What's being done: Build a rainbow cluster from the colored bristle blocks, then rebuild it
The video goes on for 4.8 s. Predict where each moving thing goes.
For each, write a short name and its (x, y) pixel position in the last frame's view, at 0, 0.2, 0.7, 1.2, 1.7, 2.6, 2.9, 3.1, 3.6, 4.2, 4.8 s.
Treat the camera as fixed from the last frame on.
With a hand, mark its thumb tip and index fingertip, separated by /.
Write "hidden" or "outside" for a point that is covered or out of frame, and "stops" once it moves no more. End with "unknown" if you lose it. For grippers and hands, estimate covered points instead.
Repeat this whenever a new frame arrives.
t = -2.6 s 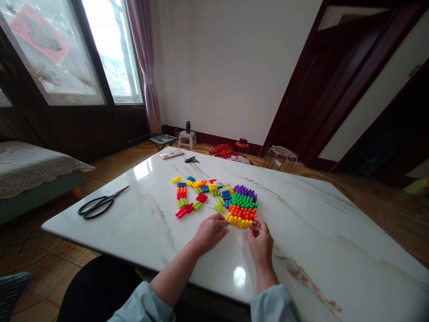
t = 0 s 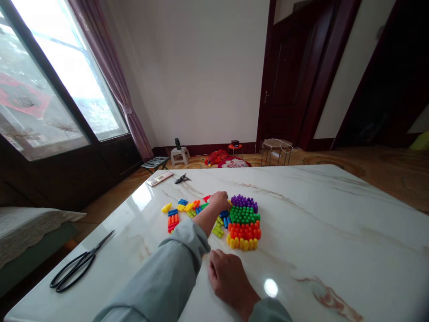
two-prong yellow bristle block: (229, 202) (228, 201) (204, 234) stops
small yellow bristle block: hidden hidden hidden (190, 208) (193, 210) (197, 250) (196, 253) (195, 252) (193, 249) (211, 266) (266, 241)
orange bristle block: (197, 206) (197, 206) (197, 206) (196, 204) (198, 207) (210, 248) (208, 262) (201, 275) (176, 273) stops
left hand: (229, 208)/(227, 199) (227, 206)/(225, 197) (192, 208)/(195, 205) (188, 216)/(195, 201) (190, 217)/(197, 205) (195, 253)/(203, 245) (194, 258)/(201, 245) (197, 257)/(200, 240) (204, 256)/(200, 236) (214, 257)/(217, 272) (215, 257)/(219, 256)
right hand: (214, 266)/(212, 265) (214, 267)/(212, 265) (215, 266)/(212, 267) (214, 264)/(212, 267) (214, 263)/(212, 266) (207, 262)/(214, 243) (210, 264)/(213, 239) (213, 263)/(210, 250) (214, 248)/(220, 230) (215, 264)/(222, 252) (270, 241)/(272, 231)

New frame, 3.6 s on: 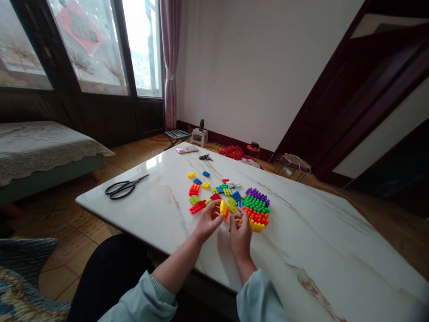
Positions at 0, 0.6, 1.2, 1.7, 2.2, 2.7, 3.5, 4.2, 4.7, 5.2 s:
wide yellow bristle block: (209, 214) (209, 214) (209, 214) (209, 214) (209, 212) (213, 213) (237, 232) (244, 227) stops
small yellow bristle block: (223, 207) (236, 223) (275, 228) (270, 226) stops
left hand: (226, 217)/(224, 203) (234, 220)/(231, 232) (235, 220)/(237, 222) (235, 218)/(237, 223) (216, 212)/(218, 204) (214, 216)/(214, 208) (240, 228)/(240, 234) (240, 234)/(239, 236) (242, 241)/(248, 239) (240, 242)/(247, 241)
right hand: (233, 215)/(239, 206) (232, 226)/(237, 221) (275, 230)/(278, 225) (271, 230)/(273, 223) (274, 227)/(277, 222) (272, 228)/(271, 224) (240, 237)/(239, 223) (242, 231)/(247, 226) (250, 229)/(252, 227) (247, 230)/(247, 235)

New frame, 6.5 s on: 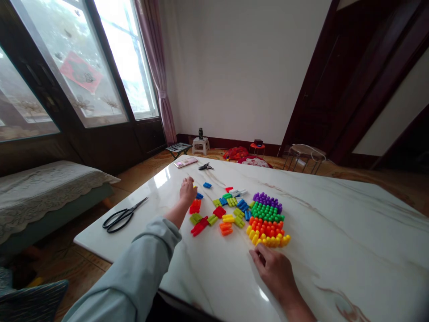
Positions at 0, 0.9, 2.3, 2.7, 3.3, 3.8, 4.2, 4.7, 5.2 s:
small yellow bristle block: hidden (242, 254) hidden (247, 250) (247, 250) (244, 251) (250, 249) (253, 248) (255, 247)
small yellow bristle block: (195, 189) (256, 256) hidden hidden hidden hidden hidden (258, 246) (258, 245)
left hand: (194, 188)/(195, 183) (248, 255)/(247, 249) (244, 238)/(252, 243) (245, 239)/(252, 247) (245, 239)/(254, 245) (241, 237)/(250, 235) (247, 241)/(249, 244) (254, 252)/(253, 248) (251, 255)/(251, 247)
right hand: (252, 250)/(257, 260) (252, 254)/(253, 249) (243, 251)/(244, 246) (245, 251)/(247, 242) (246, 252)/(246, 241) (242, 252)/(245, 247) (249, 252)/(251, 254) (257, 249)/(259, 242) (255, 251)/(259, 239)

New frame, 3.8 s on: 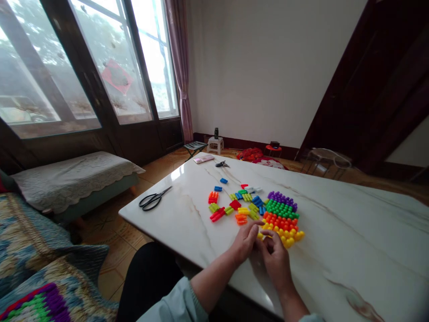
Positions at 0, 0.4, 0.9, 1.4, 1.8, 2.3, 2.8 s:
small yellow bristle block: (260, 235) (266, 234) (268, 234) (270, 234) (301, 244) (294, 242) (294, 242)
small yellow bristle block: hidden hidden (273, 233) (272, 233) (305, 243) (297, 240) (297, 240)
left hand: (257, 225)/(264, 225) (263, 229)/(264, 233) (269, 239)/(267, 237) (265, 243)/(266, 236) (264, 242)/(267, 239) (256, 233)/(262, 231) (245, 220)/(248, 213)
right hand: (257, 239)/(260, 235) (264, 238)/(265, 241) (271, 237)/(274, 233) (270, 239)/(273, 229) (301, 241)/(306, 240) (306, 243)/(308, 243) (299, 241)/(298, 241)

